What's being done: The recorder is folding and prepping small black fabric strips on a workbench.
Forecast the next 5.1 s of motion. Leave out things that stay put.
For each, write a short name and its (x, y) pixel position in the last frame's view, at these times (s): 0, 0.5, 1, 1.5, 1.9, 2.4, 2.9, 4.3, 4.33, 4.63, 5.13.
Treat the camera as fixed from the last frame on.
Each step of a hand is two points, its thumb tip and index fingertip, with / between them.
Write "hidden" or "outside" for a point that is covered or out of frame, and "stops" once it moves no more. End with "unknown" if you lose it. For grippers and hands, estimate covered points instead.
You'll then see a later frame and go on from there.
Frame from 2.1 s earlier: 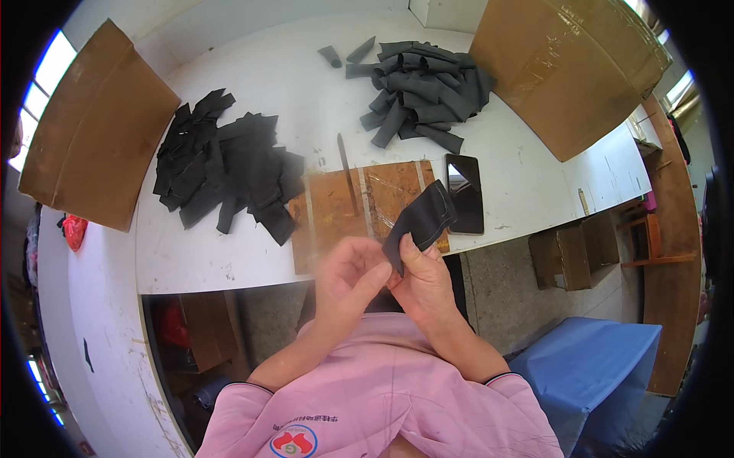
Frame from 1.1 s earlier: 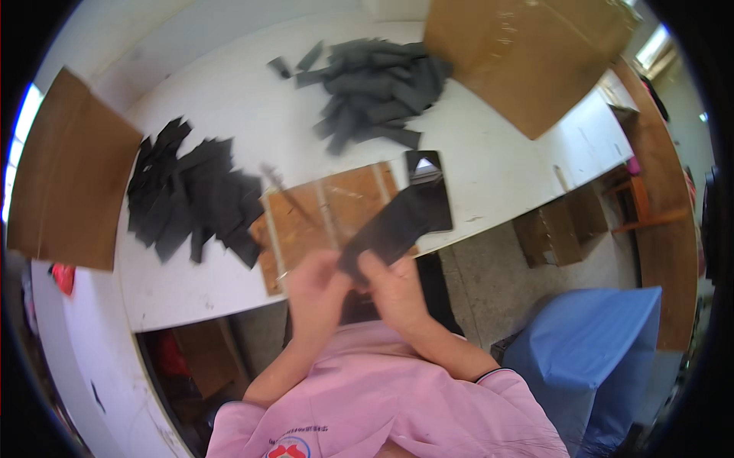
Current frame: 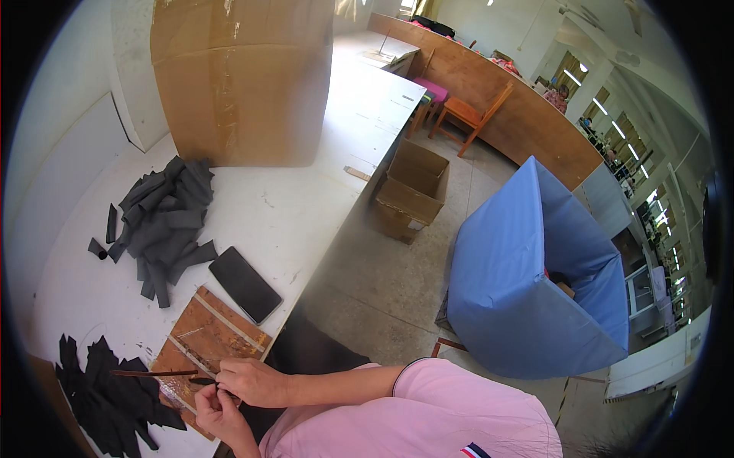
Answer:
black fabric strip: (206, 381) (222, 391) (217, 369) (214, 392) (214, 393) (228, 449) (131, 364) (131, 379) (127, 384) (146, 371) (157, 365)
left hand: (219, 388)/(218, 388) (214, 396)/(206, 387) (214, 395)/(202, 383) (218, 396)/(201, 381) (208, 395)/(210, 391) (209, 435)/(205, 427) (122, 378)/(113, 358) (121, 391)/(123, 391) (113, 400)/(118, 402) (142, 376)/(136, 358) (148, 374)/(130, 351)
right hand: (228, 391)/(229, 384) (228, 387)/(227, 384) (217, 379)/(226, 387) (213, 387)/(218, 384) (212, 383)/(219, 379) (212, 417)/(221, 419) (124, 346)/(138, 358) (159, 382)/(160, 365) (158, 382)/(161, 366) (169, 377)/(170, 367) (183, 377)/(174, 367)

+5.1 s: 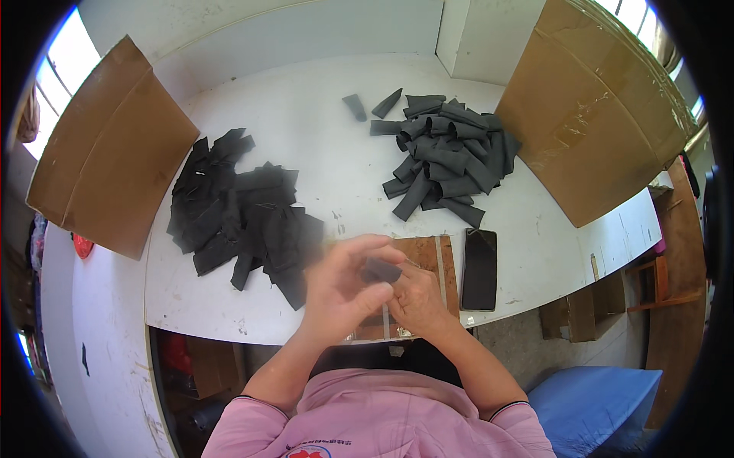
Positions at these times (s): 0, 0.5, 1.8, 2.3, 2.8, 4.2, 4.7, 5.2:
black fabric strip: (381, 270) (357, 269) hidden hidden hidden hidden hidden hidden
left hand: (392, 284)/(385, 243) (317, 254)/(329, 253) (541, 454)/(504, 457) (571, 451)/(557, 444) outside (259, 189)/(253, 170) (253, 169)/(247, 159) (223, 250)/(225, 242)
right hand: (375, 290)/(378, 277) (365, 286)/(384, 285) (444, 351)/(438, 358) (440, 360)/(435, 358) (441, 356)/(435, 360) (445, 180)/(477, 144) (479, 363)/(499, 351) (405, 348)/(410, 334)

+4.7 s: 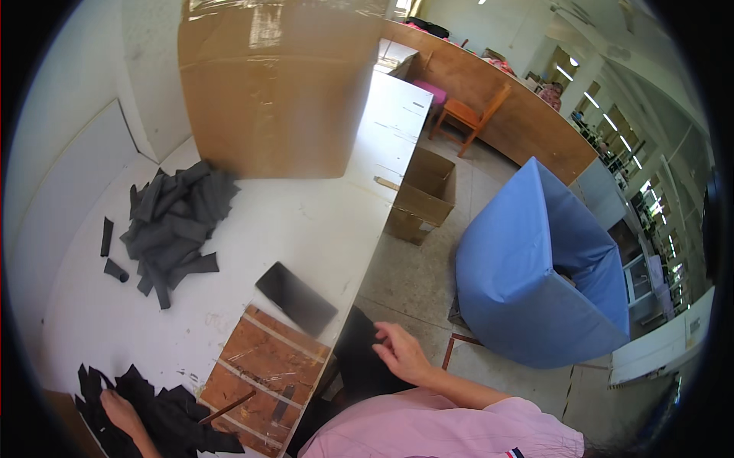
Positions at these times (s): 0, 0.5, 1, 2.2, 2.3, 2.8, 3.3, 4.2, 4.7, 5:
black fabric strip: hidden hidden (323, 373) (368, 339) (367, 340) (361, 348) (357, 351) (294, 370) (300, 357) (302, 375)
left hand: (115, 390)/(105, 387) outside (334, 388)/(337, 390) (365, 375)/(355, 363) (364, 375)/(355, 365) (359, 379)/(351, 373) (346, 379)/(344, 374) (304, 383)/(300, 385) (293, 380)/(287, 375) (299, 394)/(285, 385)
right hand: (378, 347)/(379, 327) (317, 405)/(308, 394) (337, 392)/(317, 381) (365, 326)/(356, 317) (362, 328)/(354, 319) (356, 334)/(351, 326) (350, 343)/(347, 329) (324, 376)/(322, 370) (308, 378)/(310, 383) (307, 375)/(316, 383)

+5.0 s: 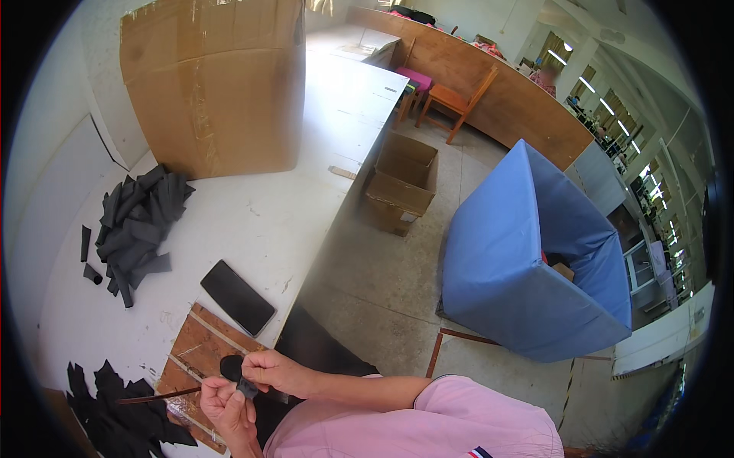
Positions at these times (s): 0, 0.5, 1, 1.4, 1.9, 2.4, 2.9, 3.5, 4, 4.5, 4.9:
black fabric strip: (236, 373) (216, 364) (221, 375) (210, 386) (171, 418) (174, 395) (147, 389) (132, 394) (151, 386) (168, 391) (150, 393)
left hand: (233, 392)/(220, 382) (230, 389)/(213, 379) (224, 389)/(209, 379) (218, 398)/(190, 377) (162, 424)/(155, 418) (163, 396)/(161, 385) (137, 398)/(131, 381) (121, 401)/(112, 377) (148, 398)/(138, 386) (156, 404)/(153, 385) (153, 403)/(143, 394)
right hand: (240, 374)/(251, 382) (232, 376)/(235, 374) (231, 370)/(233, 372) (218, 380)/(216, 380) (165, 405)/(173, 403) (168, 381)/(183, 387) (136, 375)/(151, 387) (125, 377)/(141, 388) (142, 378)/(156, 386) (162, 378)/(172, 386) (154, 398)/(159, 384)

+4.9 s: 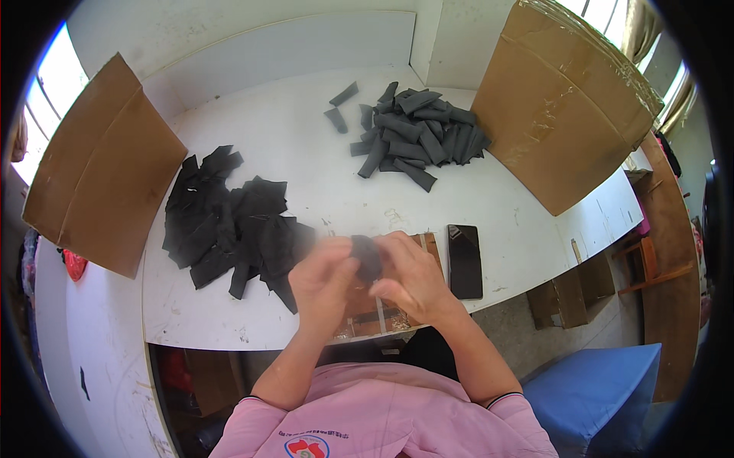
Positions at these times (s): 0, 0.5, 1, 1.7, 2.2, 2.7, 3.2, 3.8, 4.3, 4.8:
black fabric strip: hidden hidden hidden hidden hidden (274, 242) (357, 283) (381, 306) stops
left hand: (356, 268)/(357, 253) (387, 270)/(382, 260) (360, 255)/(365, 241) (341, 253)/(348, 255) (271, 251)/(263, 252) (264, 254)/(264, 248) (343, 298)/(340, 290) (356, 298)/(359, 302) (349, 305)/(353, 307) (349, 309)/(352, 308)
right hand: (370, 267)/(381, 261) (366, 276)/(371, 271) (362, 283)/(374, 273) (363, 279)/(376, 278) (401, 276)/(390, 294) (333, 309)/(338, 300) (355, 309)/(360, 300) (398, 309)/(393, 296) (399, 310)/(395, 296) unknown

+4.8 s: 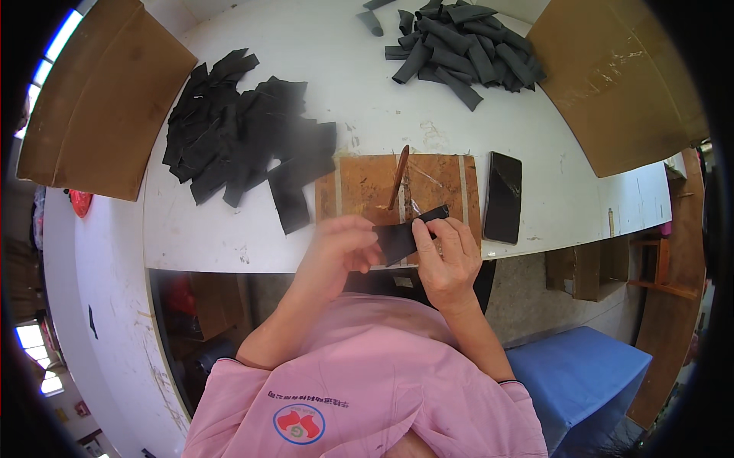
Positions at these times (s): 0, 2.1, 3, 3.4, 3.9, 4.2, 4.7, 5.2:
black fabric strip: (405, 237) (417, 198) (412, 201) (415, 234) (402, 200) (396, 169) (394, 173) (391, 159)
left hand: (368, 232)/(372, 231) (399, 237)/(398, 228) (382, 226)/(385, 209) (404, 267)/(417, 219) (379, 187)/(371, 151) (357, 168)/(399, 130) (367, 161)/(382, 135) (363, 157)/(380, 128)

